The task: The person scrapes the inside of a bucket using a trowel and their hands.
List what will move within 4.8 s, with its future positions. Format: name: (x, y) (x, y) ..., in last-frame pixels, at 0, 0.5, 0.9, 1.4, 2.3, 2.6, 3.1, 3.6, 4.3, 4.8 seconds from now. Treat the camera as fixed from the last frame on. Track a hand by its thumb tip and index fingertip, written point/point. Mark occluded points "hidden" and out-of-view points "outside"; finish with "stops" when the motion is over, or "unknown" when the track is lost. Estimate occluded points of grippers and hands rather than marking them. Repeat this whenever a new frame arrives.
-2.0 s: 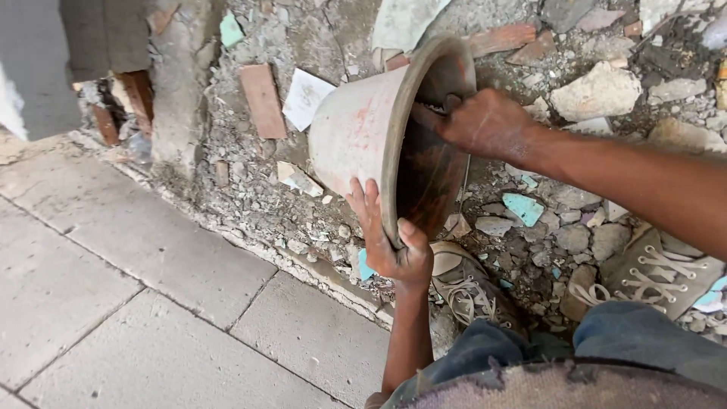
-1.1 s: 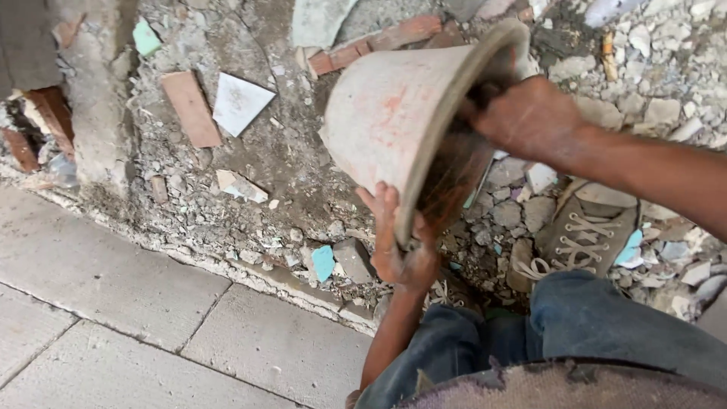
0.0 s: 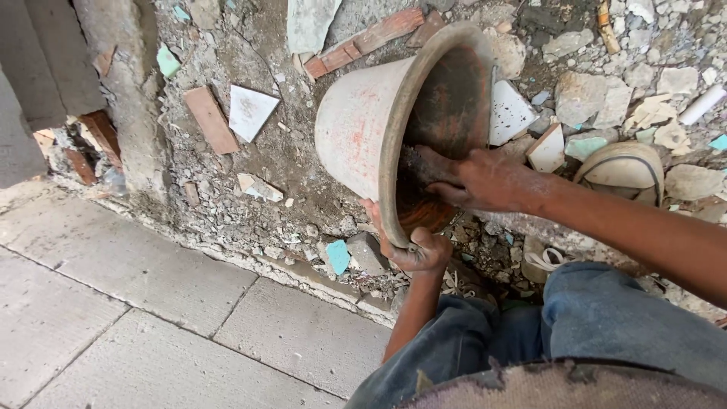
dirty plastic bucket with wire handle: (407, 132) (399, 133) (423, 140) (410, 152) (379, 128) (376, 130) (380, 133) (369, 136) (390, 126) (395, 118)
long serrated saw blade scraper: (432, 166) (454, 167) outside (690, 14) (460, 103) (436, 136) (487, 69) (476, 76) (423, 130) (524, 221)
left hand: (421, 232)/(381, 219) (432, 258)/(380, 225) (363, 196)/(336, 150) (368, 132)/(359, 93) (374, 164)/(356, 138) (371, 165)/(352, 139) (367, 149)/(349, 123) (369, 150)/(350, 122) (382, 164)/(362, 135) (384, 168)/(364, 140)
right hand: (434, 192)/(423, 146) (508, 186)/(477, 150) (673, 19)/(674, 5) (686, 48)/(704, 21) (484, 119)/(428, 95) (449, 161)/(419, 120) (494, 79)/(454, 77) (484, 78)/(425, 75) (462, 148)/(445, 139) (412, 199)/(387, 162)

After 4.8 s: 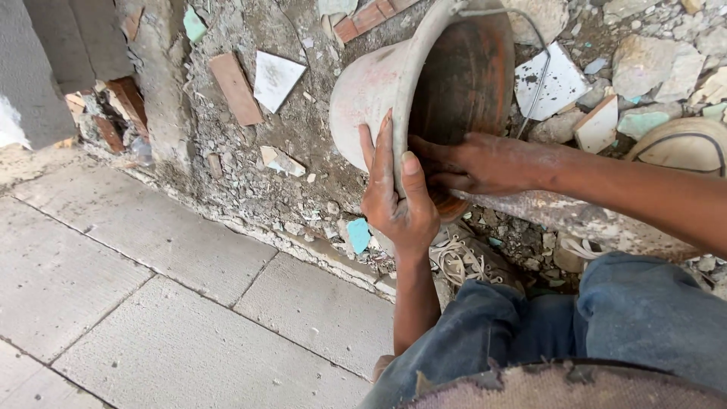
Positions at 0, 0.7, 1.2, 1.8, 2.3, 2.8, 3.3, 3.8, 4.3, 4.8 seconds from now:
dirty plastic bucket with wire handle: (423, 97) (394, 122) (408, 121) (417, 115) (409, 107) (428, 102) (416, 109) (407, 109) (426, 105) (407, 111)
long serrated saw blade scraper: (557, 216) outside outside (661, 74) (519, 71) (484, 172) (499, 96) (510, 38) (503, 62) (417, 80)
left hand: (408, 153)/(387, 121) (393, 162)/(367, 132) (393, 101)/(365, 73) (407, 163)/(377, 144) (414, 142)/(387, 122) (416, 145)/(395, 125) (411, 129)/(384, 105) (407, 128)/(384, 107) (405, 143)/(380, 119) (335, 168)/(311, 146)
right hand: (434, 186)/(409, 145) (708, 7)/outside (711, 35)/outside (525, 66)/(465, 40) (533, 89)/(470, 67) (489, 190)/(467, 141) (589, 94)/(511, 88) (562, 39)/(478, 21) (528, 75)/(462, 56) (503, 98)/(439, 62)

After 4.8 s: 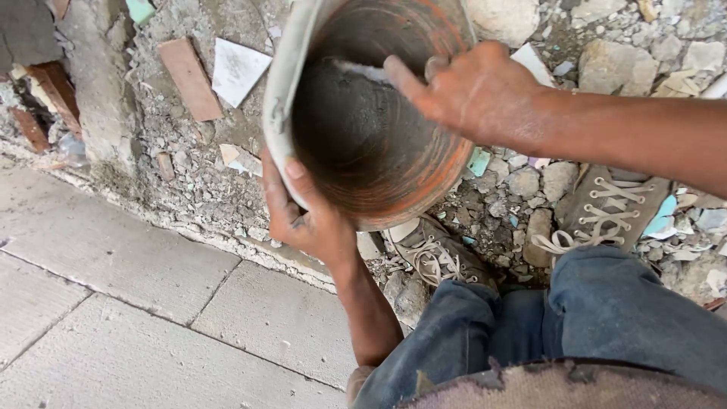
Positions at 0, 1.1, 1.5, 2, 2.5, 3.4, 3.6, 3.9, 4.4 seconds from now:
dirty plastic bucket with wire handle: (366, 105) (386, 89) (400, 89) (385, 102) (401, 99) (369, 116) (370, 124) (385, 108) (369, 112)
long serrated saw blade scraper: (375, 73) (573, 146) (575, 196) (387, 143) (384, 148) (377, 157) (401, 108) (508, 101) (353, 161)
left hand: (292, 165)/(265, 142) (402, 145)/(369, 120) (401, 156)/(361, 128) (333, 157)/(312, 127) (416, 148)/(397, 114) (315, 200)/(290, 177) (350, 215)/(322, 186) (374, 199)/(347, 168) (350, 234)/(328, 208)
right hand: (460, 93)/(397, 55) (423, 97)/(434, 78) (401, 132)/(398, 134) (396, 182)/(363, 164) (402, 81)/(388, 58) (401, 174)/(397, 158) (425, 128)/(425, 109) (435, 95)/(422, 87) (365, 175)/(362, 150)

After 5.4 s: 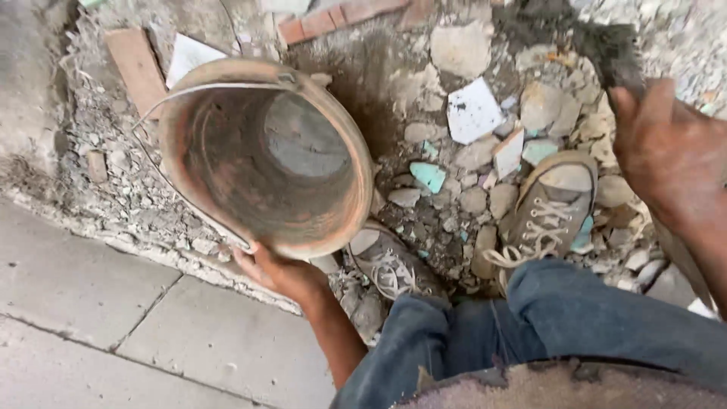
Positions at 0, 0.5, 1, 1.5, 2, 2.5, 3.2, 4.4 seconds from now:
dirty plastic bucket with wire handle: (270, 157) (266, 156) (315, 159) (328, 122) (361, 121) (358, 121) (357, 106) (276, 127)
long serrated saw blade scraper: (659, 182) (646, 185) (604, 118) (584, 96) (563, 214) (543, 220) hidden (602, 125)
left hand: (254, 247)/(235, 240) (151, 221)/(159, 196) (227, 131)/(222, 123) (268, 173)/(233, 160) (340, 199)/(300, 169) (346, 209)/(304, 178) (341, 207)/(305, 171) (185, 225)/(177, 200)
right hand: (615, 105)/(644, 117) (611, 104)/(644, 109) (582, 145)/(617, 119) (560, 141)/(554, 98) (417, 139)/(382, 82) (409, 143)/(379, 104) (354, 196)/(342, 168) (626, 159)/(624, 142)

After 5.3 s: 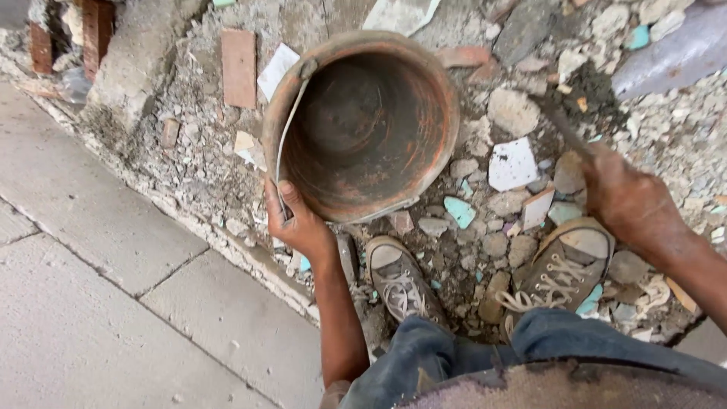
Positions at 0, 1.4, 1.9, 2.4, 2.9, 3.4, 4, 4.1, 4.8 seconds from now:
dirty plastic bucket with wire handle: (361, 125) (412, 107) (424, 109) (451, 118) (454, 115) (439, 119) (437, 114) (439, 122) (441, 106)
long serrated saw blade scraper: (579, 145) (512, 146) (547, 213) (556, 213) (534, 213) (539, 211) (524, 239) (536, 239) (551, 205)
left hand: (285, 180)/(266, 167) (341, 102)/(320, 85) (369, 128)/(351, 109) (416, 175)/(383, 147) (427, 200)/(389, 171) (405, 200)/(374, 173) (386, 180)/(353, 163) (386, 188)/(351, 167) (396, 169)/(367, 148)
right hand: (588, 167)/(593, 155) (436, 144)/(417, 91) (456, 157)/(442, 116) (447, 129)/(452, 107) (456, 135)/(429, 111) (435, 125)/(432, 109) (421, 176)/(405, 161) (424, 180)/(415, 169) (445, 141)/(449, 111)

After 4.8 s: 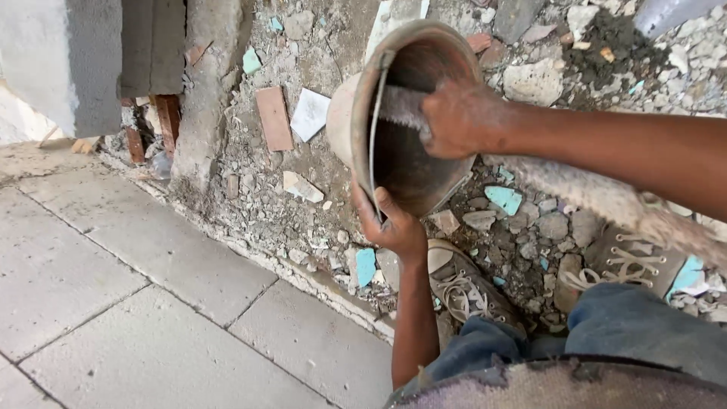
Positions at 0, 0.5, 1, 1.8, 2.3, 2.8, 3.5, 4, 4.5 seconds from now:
dirty plastic bucket with wire handle: (407, 120) (400, 132) (335, 141) (291, 140) (288, 134) (309, 132) (396, 120) (396, 113) (366, 130)
long serrated saw blade scraper: (557, 182) (514, 200) (568, 192) (563, 98) (587, 108) (610, 137) (529, 162) (550, 191) (539, 201)
left hand: (378, 187)/(353, 173) (380, 197)/(354, 174) (269, 201)/(267, 190) (228, 192)/(237, 178) (226, 190)/(235, 177) (243, 184)/(251, 171) (434, 23)/(414, 24) (400, 17)/(412, 23) (332, 56)/(327, 42)
right hand: (431, 146)/(432, 117) (418, 193)/(412, 185) (469, 149)/(463, 159) (513, 86)/(498, 32) (532, 101)/(526, 38) (583, 145)/(565, 101) (463, 156)/(437, 113) (448, 181)/(452, 163) (489, 188)/(466, 188)

